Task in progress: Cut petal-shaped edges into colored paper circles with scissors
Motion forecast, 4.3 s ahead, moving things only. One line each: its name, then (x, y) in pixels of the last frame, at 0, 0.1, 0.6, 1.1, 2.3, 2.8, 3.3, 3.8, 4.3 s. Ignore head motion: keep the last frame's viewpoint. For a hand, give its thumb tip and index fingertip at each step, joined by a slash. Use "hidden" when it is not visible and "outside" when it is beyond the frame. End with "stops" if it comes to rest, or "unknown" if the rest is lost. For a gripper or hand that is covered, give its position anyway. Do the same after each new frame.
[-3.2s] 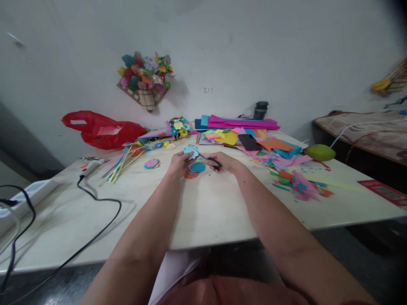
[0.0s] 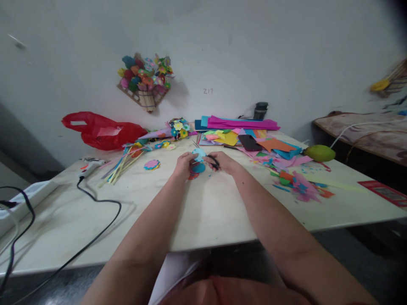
left hand: (198, 154)/(192, 156) (198, 154)/(192, 157) (197, 155)/(191, 157) (202, 158)/(195, 160) (204, 159)/(201, 160) (203, 157)/(199, 159) (202, 155)/(197, 157) stops
right hand: (202, 159)/(208, 162) (201, 159)/(207, 162) (200, 161)/(207, 162) (203, 158)/(207, 155) (204, 157)/(207, 151) (206, 156)/(209, 158) (205, 159)/(209, 162) stops

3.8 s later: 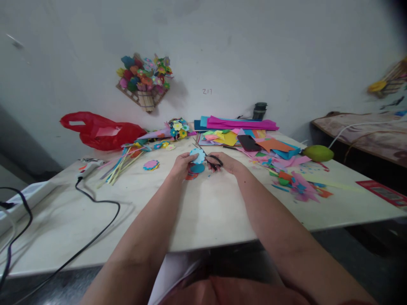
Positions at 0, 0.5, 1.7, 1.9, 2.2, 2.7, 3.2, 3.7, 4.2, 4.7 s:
light blue paper flower cutout: (198, 156) (198, 156) (197, 155) (197, 156) (196, 156) (199, 158) (201, 161) (203, 163) (204, 164) (201, 159)
left hand: (200, 155)/(197, 155) (200, 154)/(197, 154) (199, 153)/(195, 155) (199, 153)/(195, 154) (198, 154)/(194, 154) (202, 157)/(196, 160) (204, 161)/(199, 163) (206, 163)/(201, 165) (207, 164)/(203, 165) (204, 160)/(200, 160)
right hand: (203, 159)/(207, 163) (203, 159)/(207, 164) (201, 160)/(206, 163) (201, 160)/(206, 163) (203, 161)/(205, 160) (205, 159)/(208, 155) (206, 160)/(208, 152) stops

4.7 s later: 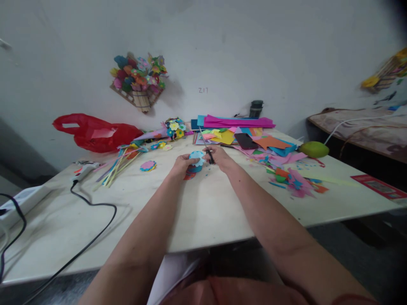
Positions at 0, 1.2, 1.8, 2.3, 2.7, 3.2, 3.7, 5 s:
black-handled scissors: (209, 150) (205, 157) (206, 159) stops
light blue paper flower cutout: (198, 158) (189, 152) (190, 153) (190, 153) stops
left hand: (201, 159)/(197, 159) (193, 153)/(190, 152) (194, 154)/(191, 152) (194, 154)/(191, 153) (194, 154)/(191, 152) (193, 155)/(191, 152) (192, 156)/(191, 152) (192, 158)/(191, 156)
right hand: (202, 158)/(204, 151) (200, 161)/(205, 165) (200, 162)/(206, 165) (200, 162)/(206, 165) (200, 162)/(206, 165) (200, 162)/(206, 164) (201, 163)/(206, 165) (202, 166)/(206, 167)

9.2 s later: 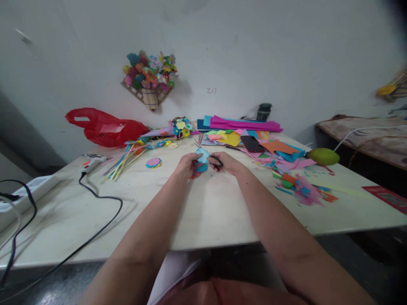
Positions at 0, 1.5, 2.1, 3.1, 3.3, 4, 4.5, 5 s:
light blue paper flower cutout: (202, 157) (199, 159) (203, 162) (203, 161) (202, 160) (202, 159) (196, 153) (193, 151)
right hand: (204, 159)/(210, 163) (203, 163)/(210, 165) (207, 159)/(210, 157) (208, 159)/(209, 153) (208, 159)/(209, 153) (207, 159)/(209, 152) (207, 155)/(210, 156) (204, 160)/(210, 165)

